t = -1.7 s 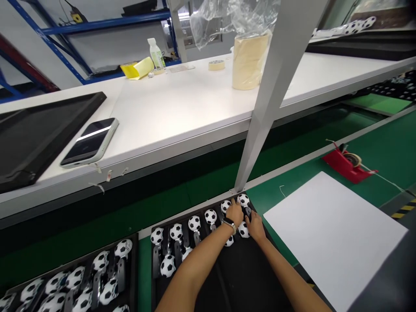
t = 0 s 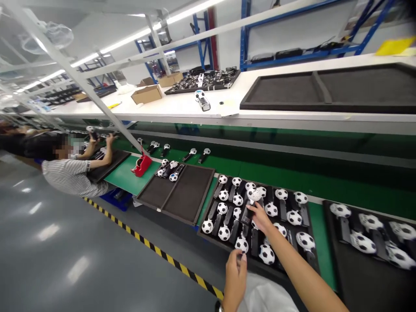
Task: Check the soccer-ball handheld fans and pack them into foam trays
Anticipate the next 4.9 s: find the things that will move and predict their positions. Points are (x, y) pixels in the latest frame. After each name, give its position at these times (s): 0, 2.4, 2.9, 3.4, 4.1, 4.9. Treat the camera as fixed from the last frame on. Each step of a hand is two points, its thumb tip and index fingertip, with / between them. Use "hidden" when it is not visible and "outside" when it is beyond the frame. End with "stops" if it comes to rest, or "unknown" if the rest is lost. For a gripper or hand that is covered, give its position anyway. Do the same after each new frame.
soccer-ball handheld fan: (205, 155) (205, 155) (213, 154) (220, 152) (383, 263) outside
soccer-ball handheld fan: (190, 155) (190, 155) (200, 151) (225, 162) hidden outside
left hand: (243, 257)/(243, 251) (220, 175)/(215, 175) (213, 159)/(208, 156) (222, 153)/(221, 158) (406, 300)/outside outside

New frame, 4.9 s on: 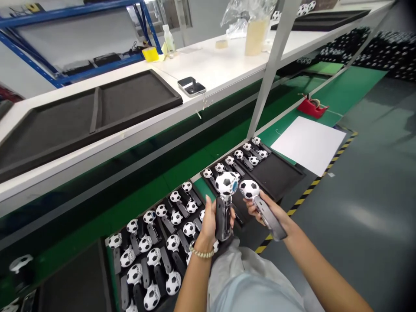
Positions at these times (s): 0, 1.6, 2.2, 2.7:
soccer-ball handheld fan: (225, 204) (245, 210) stops
soccer-ball handheld fan: (260, 206) (242, 194) (245, 197) (245, 197)
left hand: (211, 196)/(233, 202) (250, 216)/(249, 209) unknown
right hand: (254, 192)/(248, 197) (246, 202)/(245, 200) (233, 209)/(238, 206) (217, 235)/(219, 229)

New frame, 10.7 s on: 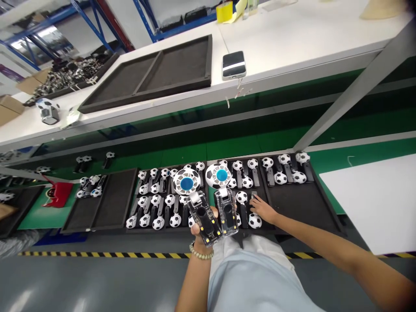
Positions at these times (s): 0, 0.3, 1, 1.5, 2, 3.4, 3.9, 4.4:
soccer-ball handheld fan: (224, 197) (229, 201) (282, 189) (276, 191) (273, 190) (264, 203) stops
soccer-ball handheld fan: (197, 205) (201, 207) (224, 194) (225, 190) (231, 190) (281, 205) hidden hidden
left hand: (196, 223)/(216, 215) (203, 226)/(219, 221) (234, 215)/(239, 201) (230, 210)/(237, 197) (238, 206)/(243, 197) (266, 234)/(263, 228) (229, 235)/(229, 230) (148, 226)/(152, 225)
right hand: (256, 209)/(253, 213) (257, 206)/(250, 198) (284, 180)/(276, 183) (282, 184)/(271, 183) (269, 193)/(269, 187) (277, 205)/(285, 203) unknown

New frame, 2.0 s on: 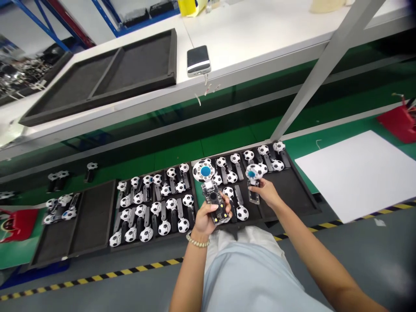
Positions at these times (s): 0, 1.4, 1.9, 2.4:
soccer-ball handheld fan: (254, 183) (249, 196) stops
soccer-ball handheld fan: (211, 191) (264, 194) hidden hidden
left hand: (217, 207)/(222, 197) (252, 226)/(249, 220) (218, 234)/(218, 229) (132, 242)/(136, 240)
right hand: (250, 187)/(250, 181) (261, 195)/(268, 193) unknown

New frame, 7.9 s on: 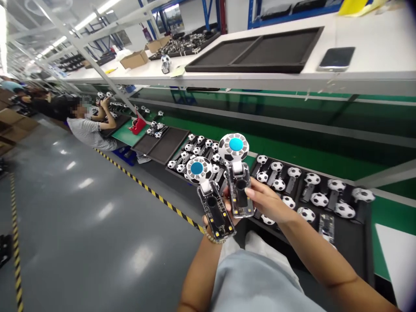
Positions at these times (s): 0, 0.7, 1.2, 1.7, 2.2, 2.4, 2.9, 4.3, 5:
soccer-ball handheld fan: (237, 173) (30, 198) (34, 175) (148, 145) (148, 134) (149, 134) (148, 129) (99, 125) hidden
soccer-ball handheld fan: (209, 198) (62, 226) (52, 203) (77, 155) (89, 139) (89, 135) (86, 135) (123, 156) (231, 187)
left hand: (209, 217)/(228, 209) (62, 237)/(88, 220) (53, 210)/(70, 198) (65, 158)/(81, 151) (82, 138)/(93, 134) (86, 133)/(93, 130) (84, 134)/(91, 132) (118, 157)/(130, 152) (224, 186)/(234, 185)
right hand: (245, 189)/(232, 184) (78, 199)/(82, 197) (71, 175)/(73, 179) (155, 149)/(155, 150) (153, 139)/(154, 139) (153, 138)/(156, 138) (149, 136)/(156, 134) (111, 170)/(117, 166) (213, 189)/(224, 190)

